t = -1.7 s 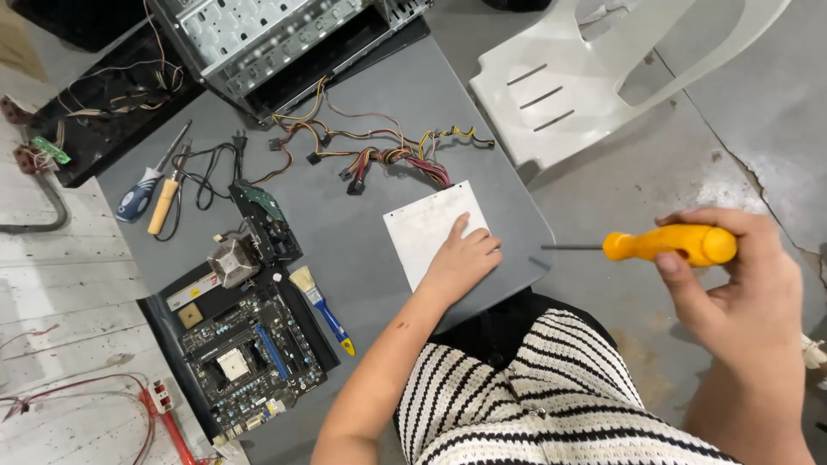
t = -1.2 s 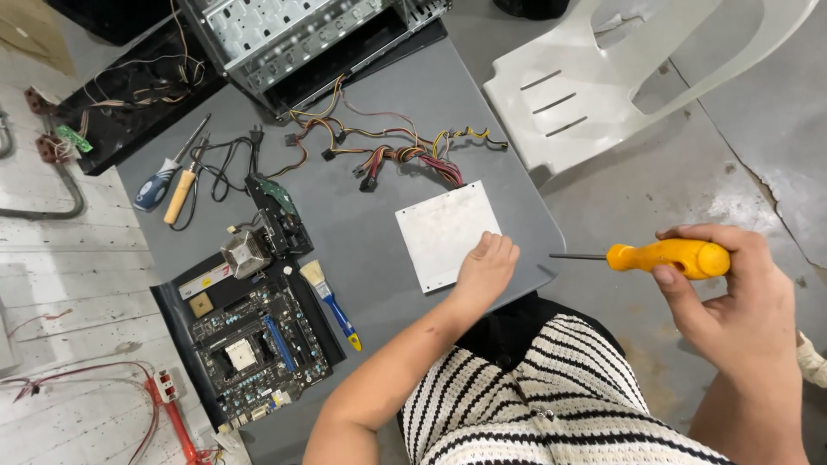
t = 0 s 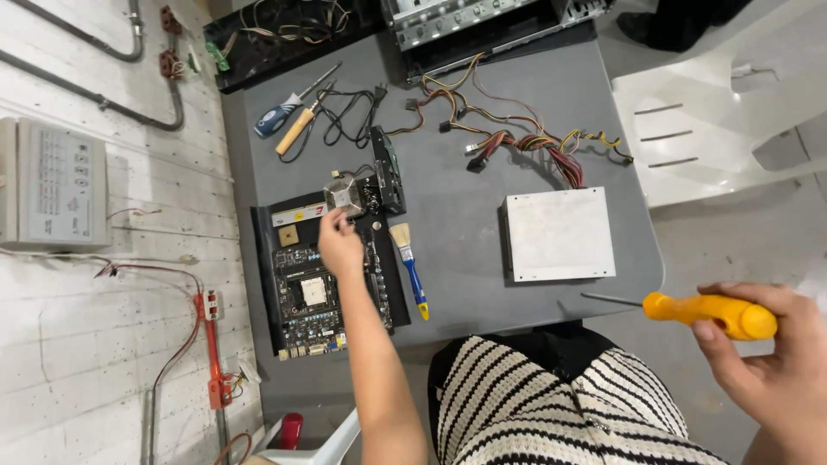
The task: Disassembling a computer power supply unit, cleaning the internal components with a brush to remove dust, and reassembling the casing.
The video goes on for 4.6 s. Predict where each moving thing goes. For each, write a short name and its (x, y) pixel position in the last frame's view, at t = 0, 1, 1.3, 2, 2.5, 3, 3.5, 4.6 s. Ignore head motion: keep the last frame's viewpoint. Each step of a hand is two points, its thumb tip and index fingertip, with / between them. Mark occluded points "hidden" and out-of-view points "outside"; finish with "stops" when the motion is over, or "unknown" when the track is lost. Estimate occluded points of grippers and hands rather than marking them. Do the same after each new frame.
yellow-handled screwdriver: (682, 309) (454, 256) stops
grey metal power supply cover: (558, 235) (558, 235) (563, 237) (556, 256) (562, 263) (559, 263) (566, 258) (582, 292)
power supply base with circuit board and wires: (556, 238) (556, 238) (560, 239) (557, 256) (552, 264) (559, 263) (567, 258) (570, 246)
left hand: (343, 224)/(341, 212) (446, 273)/(433, 257) (562, 236)/(554, 210) (599, 226)/(576, 206) (609, 238)/(581, 217) (504, 246)/(495, 243) (525, 227)/(511, 238) (533, 313)/(517, 242)
right hand: (700, 322)/(731, 291) (555, 308)/(560, 282) (615, 254)/(620, 240) (564, 178)/(563, 184) (549, 193)/(557, 195) (630, 232)/(605, 227) (604, 220)/(605, 224) (648, 307)/(632, 231)

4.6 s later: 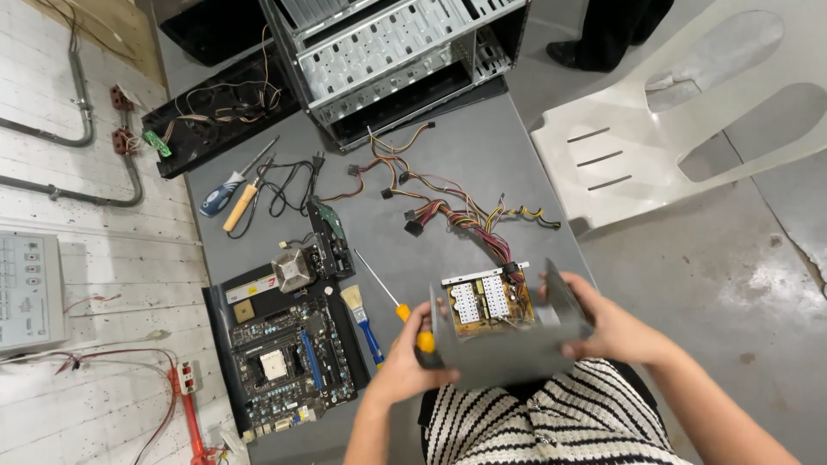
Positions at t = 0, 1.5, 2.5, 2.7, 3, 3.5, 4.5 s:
grey metal power supply cover: (507, 346) (364, 295) (307, 336) (305, 372) (267, 415) (312, 367) (475, 276)
power supply base with circuit board and wires: (488, 305) (491, 312) (445, 192) stops
blue and yellow paintbrush: (363, 325) (363, 325) (363, 325) (357, 330) (349, 337) (406, 366) (549, 324)
left hand: (460, 376)/(442, 305) (332, 347)/(304, 311) (299, 393)/(239, 375) (316, 424)/(240, 402) outside/(202, 453) (324, 424)/(256, 382) (489, 312)/(430, 279)
right hand: (566, 354)/(545, 280) (529, 350)/(523, 303) (470, 225)/(483, 219) (460, 237)/(460, 214) (389, 361)/(375, 363) (431, 386)/(428, 370) (544, 354)/(531, 341)

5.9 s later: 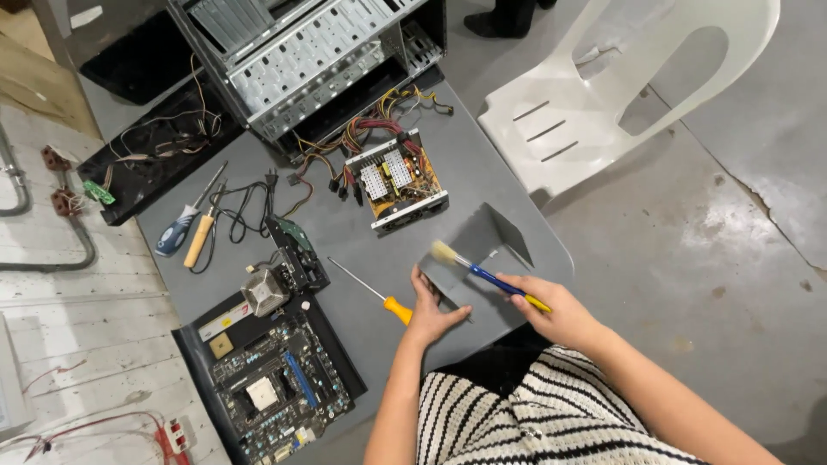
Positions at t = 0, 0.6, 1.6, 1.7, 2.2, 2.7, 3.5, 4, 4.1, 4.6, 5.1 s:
grey metal power supply cover: (470, 256) (473, 254) (466, 259) (469, 263) (473, 258) (482, 263) (459, 269) (359, 298) (366, 295) (468, 255) (484, 277)
blue and yellow paintbrush: (490, 276) (491, 294) (520, 258) (516, 264) (525, 262) (538, 264) (505, 290) (582, 229) (486, 275) (558, 231) (536, 234)
left hand: (473, 310)/(419, 266) (471, 313)/(423, 265) (485, 317)/(432, 284) (488, 317)/(439, 287) (483, 289)/(456, 256) (475, 248)/(490, 209) (446, 253)/(455, 219) (329, 290)/(308, 250) (345, 281)/(321, 244) (441, 281)/(428, 255) (467, 332)/(436, 291)
right hand: (511, 295)/(495, 276) (512, 311)/(493, 298) (530, 300)/(524, 280) (524, 296)/(515, 278) (532, 301)/(522, 283) (544, 300)/(537, 284) (514, 309)/(504, 294) (583, 251)/(585, 242) (500, 295)/(486, 279) (565, 243)/(552, 228) (509, 261)/(530, 248)

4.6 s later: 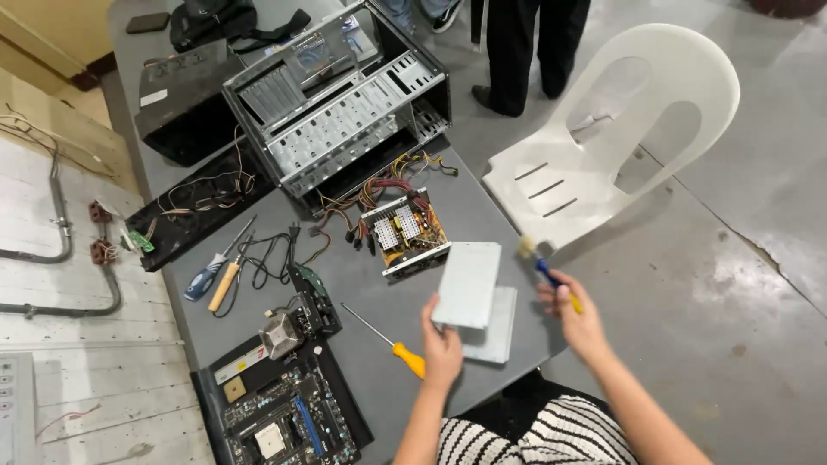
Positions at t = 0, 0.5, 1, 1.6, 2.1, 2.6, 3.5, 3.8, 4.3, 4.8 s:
grey metal power supply cover: (473, 300) (488, 320) (472, 300) (459, 302) (463, 303) (459, 302) (469, 301) stops
blue and yellow paintbrush: (550, 274) (528, 275) (475, 312) (503, 323) (513, 312) (514, 306) (504, 293) (511, 293) (515, 301) (483, 341)
left hand: (448, 323)/(436, 298) (473, 372)/(444, 332) (481, 348)/(463, 333) (468, 345)/(461, 346) (497, 356)/(470, 347) (496, 353)/(472, 346) (501, 350)/(475, 351) (501, 350)/(474, 350) (499, 350)/(472, 348) (494, 357)/(477, 345)
right hand: (563, 289)/(551, 275) (512, 304)/(530, 293) (483, 351)/(486, 347) (517, 351)/(504, 340) (521, 339)/(513, 322) (523, 334)/(515, 312) (514, 314)/(506, 295) (521, 314)/(513, 295) (521, 319)/(516, 302) (488, 352)/(473, 333)

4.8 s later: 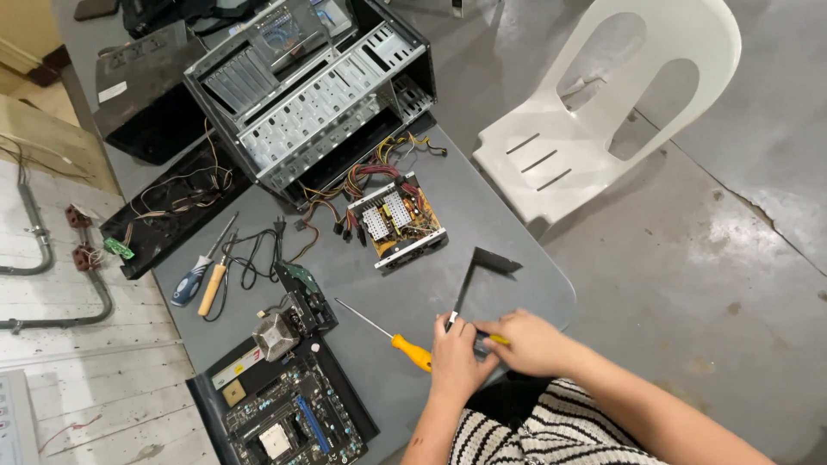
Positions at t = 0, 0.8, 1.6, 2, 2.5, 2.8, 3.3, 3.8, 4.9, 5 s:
grey metal power supply cover: (465, 292) (469, 294) (466, 294) (467, 292) (461, 291) (462, 290) (463, 289) (382, 299) (436, 329) (461, 321)
blue and yellow paintbrush: (481, 333) (497, 311) (516, 292) (515, 291) (507, 321) (505, 324) (496, 320) (527, 292) (600, 225) (579, 230)
left hand: (493, 349)/(475, 338) (504, 348)/(473, 340) (499, 350)/(471, 338) (501, 349)/(471, 347) (494, 354)/(468, 341) (494, 354)/(468, 345) (496, 352)/(468, 345) (405, 351)/(390, 352) (414, 359)/(402, 376) (414, 341)/(419, 331)
right hand: (487, 345)/(471, 326) (516, 313)/(502, 303) (533, 318)/(520, 298) (536, 309)/(524, 291) (529, 331)/(514, 319) (525, 333)/(506, 320) (512, 330)/(499, 320) (554, 320)/(525, 301) (599, 243)/(608, 229) (589, 249)/(589, 232)

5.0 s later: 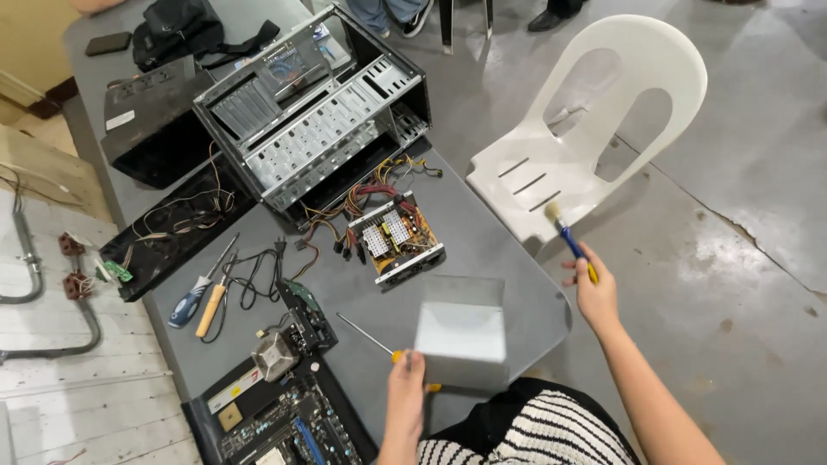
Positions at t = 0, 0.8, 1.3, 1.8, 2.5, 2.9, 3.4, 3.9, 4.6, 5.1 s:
grey metal power supply cover: (461, 332) (469, 309) (462, 315) (477, 332) (470, 327) (464, 327) (449, 323) (448, 311) (446, 331) (443, 336)
blue and yellow paintbrush: (571, 242) (509, 345) (534, 320) (511, 350) (523, 333) (517, 356) (530, 331) (560, 313) (548, 325) (535, 372)
left hand: (416, 353)/(420, 345) (437, 338)/(446, 327) (442, 335)/(445, 355) (432, 333)/(444, 349) (425, 329)/(440, 333) (416, 331)/(430, 332) (400, 335)/(411, 326) (469, 338)/(464, 330) (423, 342)/(433, 342) (416, 347)/(435, 338)
right hand: (581, 258)/(580, 243) (541, 365)/(517, 345) (566, 347)/(549, 325) (540, 383)/(516, 359) (556, 355)/(533, 335) (551, 384)/(523, 363) (552, 356)/(535, 334) (576, 337)/(564, 316) (576, 345)/(559, 331) (573, 386)/(551, 369)

